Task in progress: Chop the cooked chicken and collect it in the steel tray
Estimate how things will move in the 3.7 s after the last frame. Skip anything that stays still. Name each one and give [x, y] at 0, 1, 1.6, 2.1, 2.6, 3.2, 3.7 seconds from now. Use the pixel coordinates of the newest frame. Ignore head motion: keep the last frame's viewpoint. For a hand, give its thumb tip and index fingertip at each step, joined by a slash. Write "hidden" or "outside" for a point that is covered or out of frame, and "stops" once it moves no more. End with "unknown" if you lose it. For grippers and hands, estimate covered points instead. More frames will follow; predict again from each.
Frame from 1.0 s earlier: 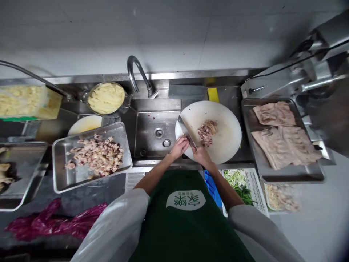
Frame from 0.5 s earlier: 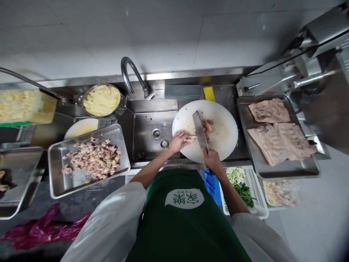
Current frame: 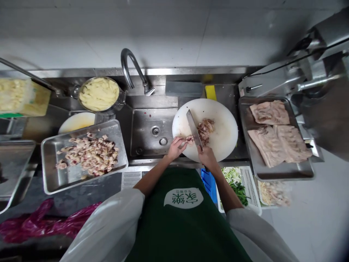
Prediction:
steel cleaver: [194, 130] [184, 141] [204, 134] [191, 129] [187, 128] [187, 119] hidden
left hand: [187, 143]/[187, 141] [207, 127]/[213, 128] [191, 138]/[189, 133] [184, 140]/[183, 141] [183, 140]/[183, 140] [175, 141]/[177, 141] [186, 144]/[185, 136]
right hand: [198, 145]/[197, 149] [189, 154]/[189, 158] [206, 151]/[204, 156] [197, 143]/[195, 145] [192, 143]/[192, 148] [189, 141]/[189, 145] unknown

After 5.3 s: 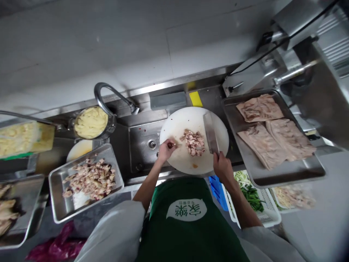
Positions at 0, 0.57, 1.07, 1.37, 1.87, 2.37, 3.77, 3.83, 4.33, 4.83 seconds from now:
steel cleaver: [211, 134] [172, 134] [184, 134] [224, 153] [203, 140] [197, 137] [203, 164] [203, 166] [222, 162] [193, 149]
small cooked chicken piece: [174, 143] [168, 148] [171, 148] hidden hidden hidden hidden hidden hidden hidden
left hand: [177, 144]/[173, 143] [161, 151]/[162, 152] [174, 153]/[173, 148] [193, 163]/[193, 142] [203, 153]/[201, 136] [204, 146]/[199, 133] [110, 164]/[114, 157] [126, 155]/[131, 149] [205, 149]/[209, 146] [199, 151]/[195, 138]
right hand: [214, 154]/[214, 156] [180, 154]/[181, 151] [185, 150]/[186, 151] [221, 165]/[227, 170] [202, 156]/[206, 159] [196, 155]/[197, 157] unknown

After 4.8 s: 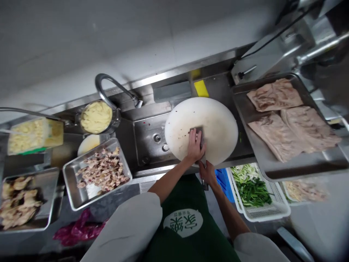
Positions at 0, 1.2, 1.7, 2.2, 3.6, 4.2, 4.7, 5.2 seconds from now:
steel cleaver: [200, 142] hidden [107, 166] [154, 141] [180, 111] [178, 130] [180, 129] [183, 131]
cooked chicken leg: hidden [18, 204] hidden hidden [177, 139] stops
left hand: [207, 143]/[202, 131] [27, 205]/[28, 207] unknown

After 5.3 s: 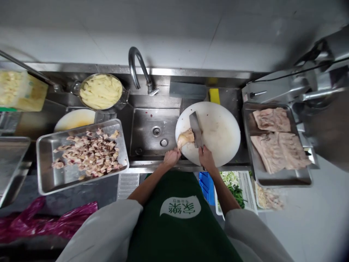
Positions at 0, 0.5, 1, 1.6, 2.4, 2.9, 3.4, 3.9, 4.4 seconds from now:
steel cleaver: [196, 130] [204, 111] [195, 128] [196, 114] [201, 100] [191, 126] [189, 132] [182, 129] [182, 127]
cooked chicken leg: [186, 138] [189, 137] [185, 139] [186, 139] [188, 138] [185, 139] [185, 139] [194, 136] [194, 137]
right hand: [201, 148]/[200, 148] [208, 140]/[208, 138] [199, 145]/[198, 145] [197, 143]/[196, 143] [196, 142]/[197, 139] [195, 143]/[195, 144] [194, 149]/[194, 150] [187, 148]/[188, 148] [187, 148]/[187, 150]

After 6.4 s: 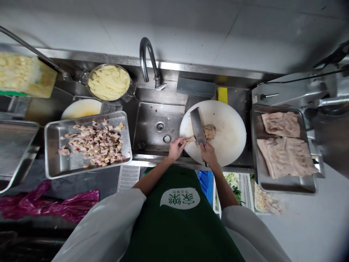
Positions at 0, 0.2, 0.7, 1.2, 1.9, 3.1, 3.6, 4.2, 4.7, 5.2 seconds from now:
steel cleaver: [198, 127] [199, 127] [204, 116] [212, 123] [234, 141] hidden [200, 120] [211, 118] [248, 156] [199, 141]
cooked chicken leg: [200, 135] [200, 135] [202, 135] [198, 138] [207, 133] [201, 133] [200, 133] [200, 134] [211, 131] [213, 114]
left hand: [186, 142]/[185, 139] [186, 141]/[184, 139] [188, 142]/[187, 140] [192, 141]/[192, 140] [199, 132]/[200, 131] [198, 132]/[199, 129] [192, 134]/[192, 136] [200, 142]/[202, 139] [210, 135]/[223, 131] [207, 122]/[218, 115]
right hand: [201, 143]/[200, 146] [202, 144]/[200, 147] [200, 144]/[199, 143] [211, 142]/[212, 149] [229, 161]/[226, 168] unknown

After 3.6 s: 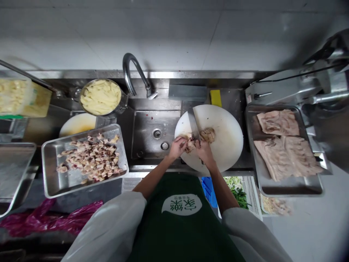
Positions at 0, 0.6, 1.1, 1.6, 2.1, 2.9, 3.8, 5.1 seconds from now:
steel cleaver: [194, 126] [204, 124] [245, 160] [195, 147] [221, 144] [198, 142] [215, 149] [193, 141]
cooked chicken leg: [194, 140] [194, 142] [205, 137] [207, 118] [200, 124] stops
left hand: [187, 142]/[187, 143] [195, 148]/[198, 146] [206, 140]/[219, 135] [201, 126]/[213, 118] [192, 133]/[195, 126] [184, 153]/[185, 152] [195, 151]/[195, 150] [174, 149]/[173, 147]
right hand: [196, 140]/[194, 143] [205, 144]/[206, 152] [239, 180]/[237, 191] [201, 165]/[198, 169] [220, 161]/[216, 164] [207, 166]/[203, 163] [217, 174]/[214, 173] [202, 163]/[200, 165]

